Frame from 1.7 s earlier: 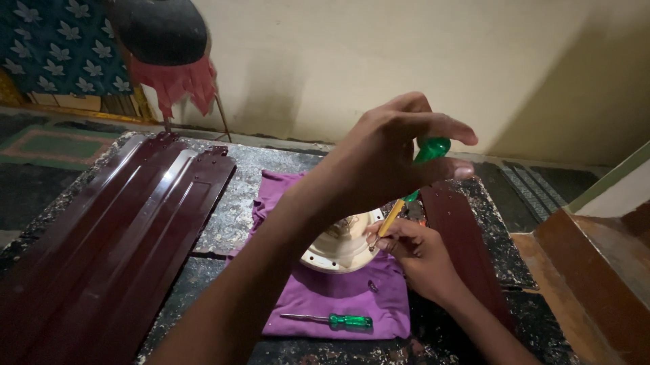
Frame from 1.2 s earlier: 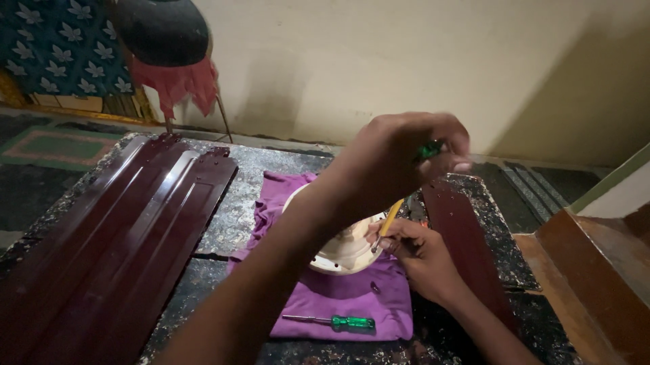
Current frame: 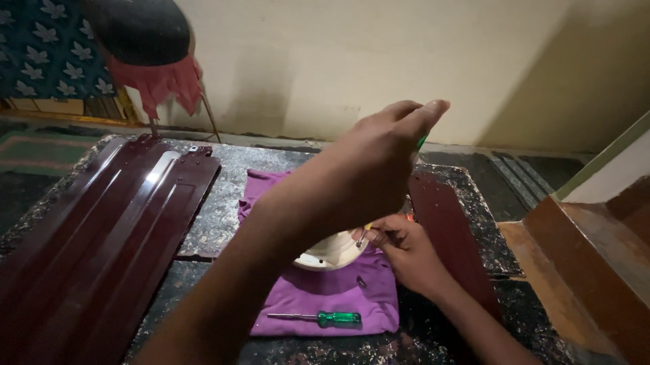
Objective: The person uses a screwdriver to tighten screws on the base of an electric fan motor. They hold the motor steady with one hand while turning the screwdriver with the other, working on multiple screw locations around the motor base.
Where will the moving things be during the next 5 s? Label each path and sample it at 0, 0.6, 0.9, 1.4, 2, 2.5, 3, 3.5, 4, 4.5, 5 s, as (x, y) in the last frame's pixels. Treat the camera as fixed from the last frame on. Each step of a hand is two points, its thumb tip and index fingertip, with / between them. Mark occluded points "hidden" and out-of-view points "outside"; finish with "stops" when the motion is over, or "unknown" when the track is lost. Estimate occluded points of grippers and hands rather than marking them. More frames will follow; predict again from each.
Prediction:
long screwdriver with green handle and yellow shaft: (389, 193) (392, 191) (388, 193) (386, 196) (391, 204) (383, 193) (365, 166) (325, 217) (239, 243) (243, 242) (246, 241)
left hand: (409, 160)/(440, 102) (421, 157)/(456, 105) (437, 163)/(450, 125) (431, 153)/(457, 112) (447, 177)/(467, 136) (435, 167)/(451, 120) (426, 88)/(428, 42) (349, 113)/(354, 102) (226, 172)/(245, 167) (231, 176)/(250, 171) (236, 175)/(254, 173)
right hand: (367, 234)/(358, 236) (365, 239)/(358, 235) (366, 236)/(355, 226) (362, 249)/(355, 225) (366, 255)/(365, 243) (357, 251)/(356, 234) (361, 246)/(353, 230) (361, 246)/(355, 227) (365, 242)/(355, 233) (373, 235)/(365, 224) (370, 239)/(363, 230)

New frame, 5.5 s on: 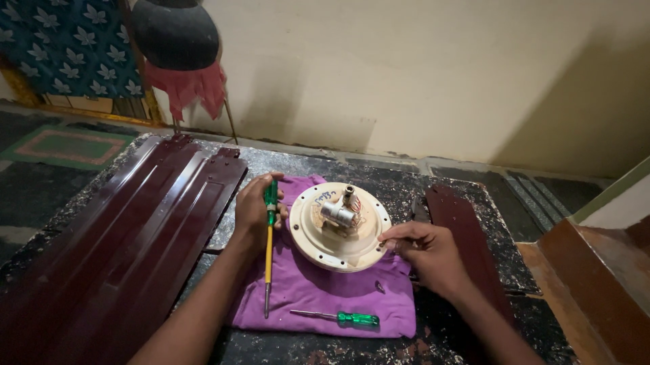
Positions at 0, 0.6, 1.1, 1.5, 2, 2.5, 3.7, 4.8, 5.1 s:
long screwdriver with green handle and yellow shaft: (270, 240) (271, 240) (271, 240) (272, 241) (272, 242) (273, 243) (273, 243) (256, 219) (191, 93)
small dark screw: (381, 245) (385, 245) (388, 257) (391, 269) (387, 272) (388, 271) (389, 275) (393, 276) (393, 283)
left hand: (266, 178)/(282, 177) (267, 177)/(283, 177) (268, 177)/(283, 177) (269, 178)/(285, 178) (270, 177)/(286, 177) (270, 178)/(287, 179) (271, 179)/(287, 179) (249, 144)/(223, 113) outside
right hand: (391, 247)/(384, 238) (394, 246)/(385, 238) (396, 260)/(388, 254) (399, 271)/(391, 267) (397, 274)/(389, 269) (399, 275)/(390, 269) (397, 282)/(385, 273) (402, 280)/(393, 273) (403, 285)/(395, 281)

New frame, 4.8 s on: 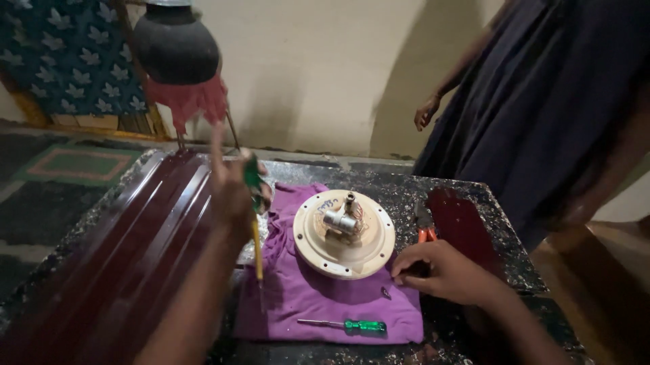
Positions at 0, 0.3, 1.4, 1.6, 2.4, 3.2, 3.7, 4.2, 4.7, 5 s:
long screwdriver with green handle and yellow shaft: (255, 228) (186, 108) (298, 171) (299, 170) (301, 167) (300, 174) (287, 168) (297, 171) stops
left hand: (245, 155)/(219, 124) outside (288, 92)/(307, 109) (288, 93)/(308, 108) (294, 99)/(317, 113) (290, 102)/(308, 122) (274, 97)/(295, 99) (314, 133)/(308, 103) (320, 133)/(323, 103) (322, 137)/(320, 94)
right hand: (403, 283)/(394, 277) (404, 289)/(397, 284) (386, 270)/(381, 241) (388, 266)/(383, 238) (398, 257)/(426, 197) (385, 261)/(383, 240) (385, 265)/(384, 243) stops

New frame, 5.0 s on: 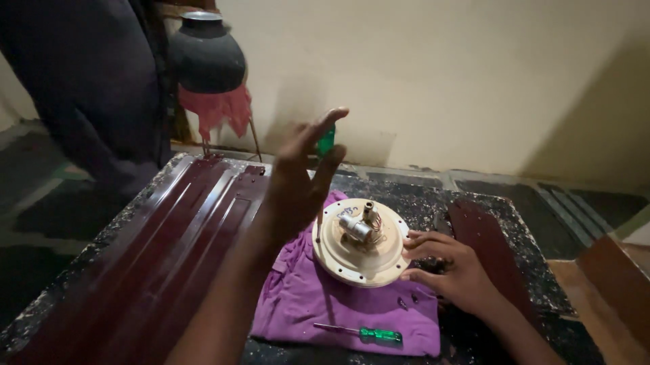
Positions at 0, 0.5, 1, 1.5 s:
long screwdriver with green handle and yellow shaft: (322, 185) (307, 184) (321, 184) (324, 184)
left hand: (342, 152)/(341, 112) (311, 164)/(302, 143) (324, 194)/(324, 170) (333, 194)/(332, 190)

